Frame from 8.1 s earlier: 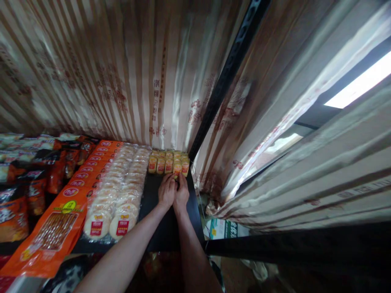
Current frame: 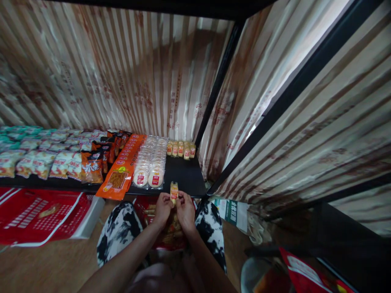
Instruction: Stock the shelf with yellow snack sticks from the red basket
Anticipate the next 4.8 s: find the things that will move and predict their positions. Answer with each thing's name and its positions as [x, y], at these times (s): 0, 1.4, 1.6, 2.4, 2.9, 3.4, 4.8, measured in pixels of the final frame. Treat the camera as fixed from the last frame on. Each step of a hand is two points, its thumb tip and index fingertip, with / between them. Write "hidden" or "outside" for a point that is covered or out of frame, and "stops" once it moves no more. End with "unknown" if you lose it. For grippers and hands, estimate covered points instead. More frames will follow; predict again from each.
yellow snack stick packet with red label: [174, 192] [180, 160] [181, 157] stops
left hand: [172, 203]/[171, 198] [180, 167]/[179, 162] [180, 164]/[180, 160] [180, 159]/[180, 156] [180, 159]/[180, 155] [180, 160]/[180, 155] [182, 161]/[185, 160]
right hand: [180, 200]/[177, 193] [184, 168]/[183, 160] [184, 165]/[184, 158] [185, 164]/[182, 157] [186, 162]/[187, 155] [184, 161]/[186, 155] [187, 162]/[186, 158]

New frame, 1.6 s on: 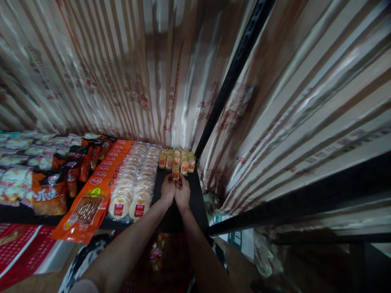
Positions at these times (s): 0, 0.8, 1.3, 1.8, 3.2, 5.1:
right hand: [178, 184]/[179, 174] [180, 182]/[177, 172] [181, 180]/[183, 169] [179, 178]/[182, 169] [183, 180]/[181, 173] [148, 273]/[143, 271]

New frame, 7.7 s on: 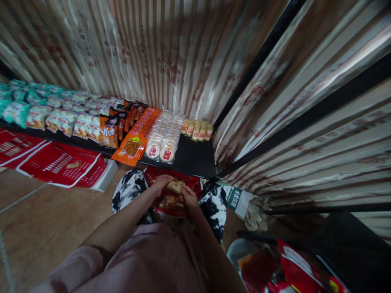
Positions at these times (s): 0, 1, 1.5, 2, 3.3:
yellow snack stick packet with red label: [175, 187] [185, 179] [185, 178] [186, 175] [189, 166]
left hand: [172, 182]/[173, 179] [183, 174]/[182, 172] [184, 181]/[183, 175] [181, 182]/[184, 177] [183, 161]/[189, 158]
right hand: [180, 188]/[180, 185] [190, 183]/[191, 179] [192, 182]/[193, 175] [191, 172]/[191, 169] [193, 171]/[193, 165]

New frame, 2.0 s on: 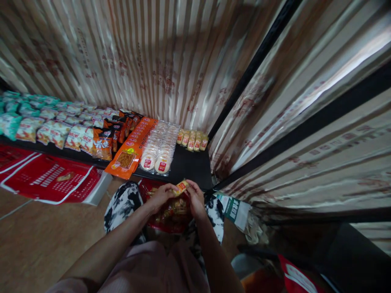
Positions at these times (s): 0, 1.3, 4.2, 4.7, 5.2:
yellow snack stick packet with red label: [181, 188] [184, 179] [185, 142] stops
left hand: [175, 196]/[178, 191] [178, 173]/[184, 170] [195, 148]/[196, 146] [187, 146]/[189, 145] [187, 148]/[189, 146]
right hand: [186, 185]/[186, 181] [189, 184]/[189, 176] [186, 150]/[185, 145] [190, 153]/[191, 146] [190, 154]/[191, 147]

